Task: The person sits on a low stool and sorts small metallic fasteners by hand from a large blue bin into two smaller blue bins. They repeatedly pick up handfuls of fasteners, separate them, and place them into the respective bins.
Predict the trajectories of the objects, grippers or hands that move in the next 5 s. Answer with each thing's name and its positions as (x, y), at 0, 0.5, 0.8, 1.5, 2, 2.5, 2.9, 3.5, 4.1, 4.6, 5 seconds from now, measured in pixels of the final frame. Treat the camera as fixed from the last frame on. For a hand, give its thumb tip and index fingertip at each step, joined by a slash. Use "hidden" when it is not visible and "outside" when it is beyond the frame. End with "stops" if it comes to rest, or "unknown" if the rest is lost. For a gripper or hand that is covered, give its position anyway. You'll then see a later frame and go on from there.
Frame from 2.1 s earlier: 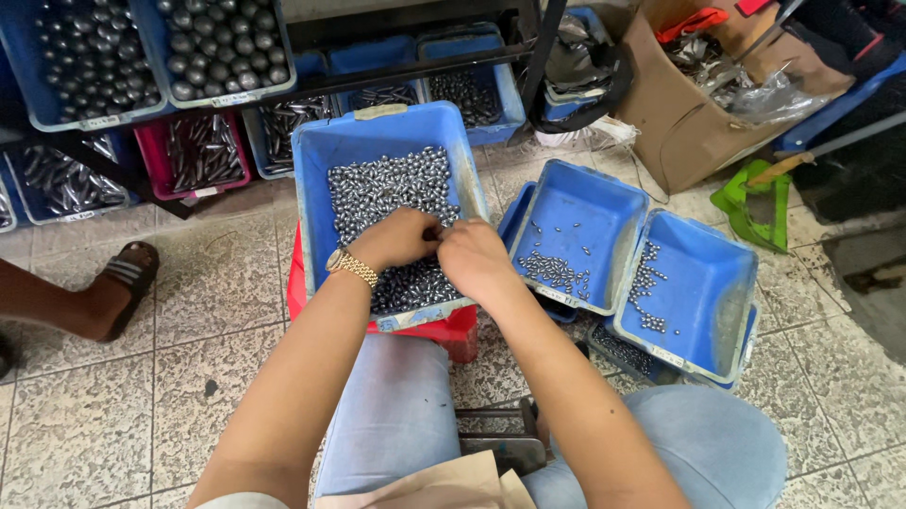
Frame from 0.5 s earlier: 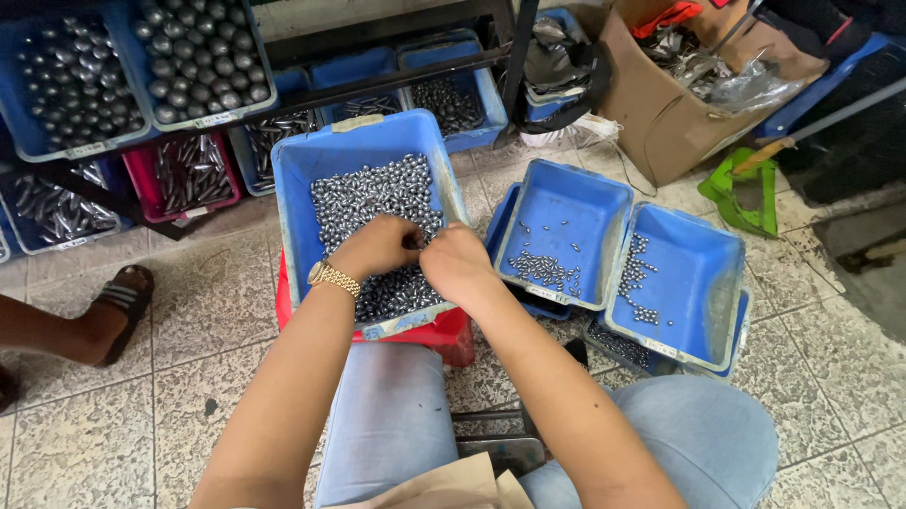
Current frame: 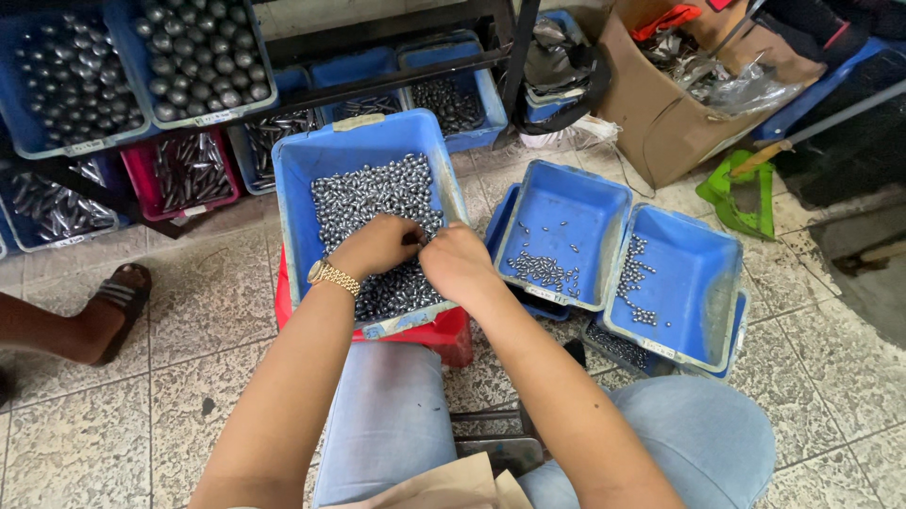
small metal beads: hidden hidden (473, 226) (581, 223) (582, 223) (600, 223) (598, 223) hidden hidden hidden hidden
left hand: (421, 247)/(420, 242) (425, 237)/(423, 228) (465, 222)/(473, 208) (581, 229)/(581, 223) (582, 232)/(590, 224) (595, 226)/(603, 205) (596, 224)/(604, 212) (559, 211)/(567, 201) (439, 249)/(437, 244) (421, 267)/(418, 260) (418, 265)/(415, 260)
right hand: (428, 248)/(440, 268) (425, 253)/(425, 253) (487, 234)/(482, 224) (643, 222)/(642, 212) (648, 228)/(644, 216) (607, 231)/(604, 215) (655, 239)/(653, 233) (683, 244)/(680, 232) (480, 248)/(469, 243) (424, 255)/(427, 268) (426, 255)/(432, 270)

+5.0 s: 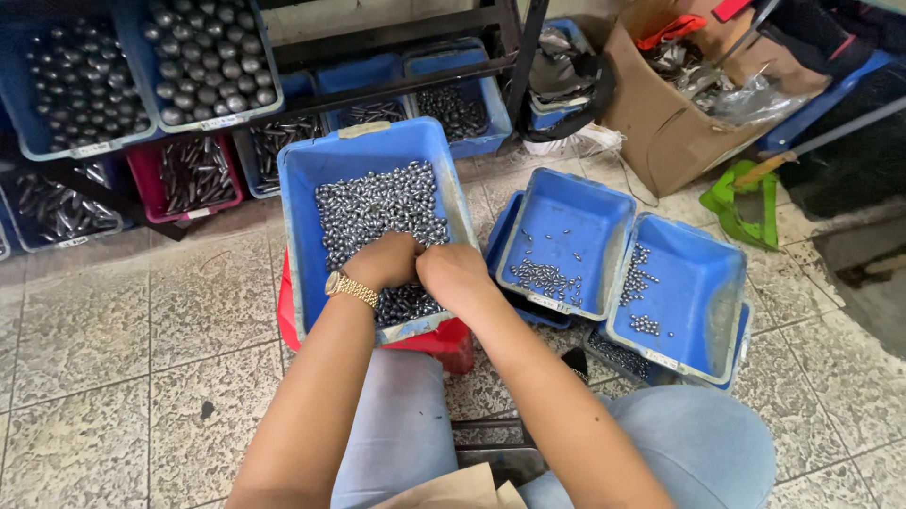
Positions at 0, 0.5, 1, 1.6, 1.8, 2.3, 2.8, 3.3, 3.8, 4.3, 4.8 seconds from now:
small metal beads: hidden hidden hidden (418, 200) (422, 196) (594, 221) (609, 225) (606, 229) (603, 232) (605, 230) hidden
left hand: (423, 271)/(420, 266) (418, 255)/(418, 251) (440, 229)/(442, 219) (430, 204)/(428, 194) (433, 195)/(437, 186) (600, 227)/(608, 219) (602, 231)/(608, 215) (603, 232)/(612, 219) (597, 232)/(612, 220) (601, 229)/(613, 220) (536, 217)/(546, 210)
right hand: (431, 261)/(436, 277) (434, 264)/(436, 280) (431, 265)/(437, 281) (427, 256)/(428, 267) (440, 240)/(432, 238) (613, 236)/(610, 228) (609, 239)/(612, 222) (673, 256)/(675, 244) (718, 280)/(717, 274) (710, 273)/(711, 266) (614, 260)/(611, 251)

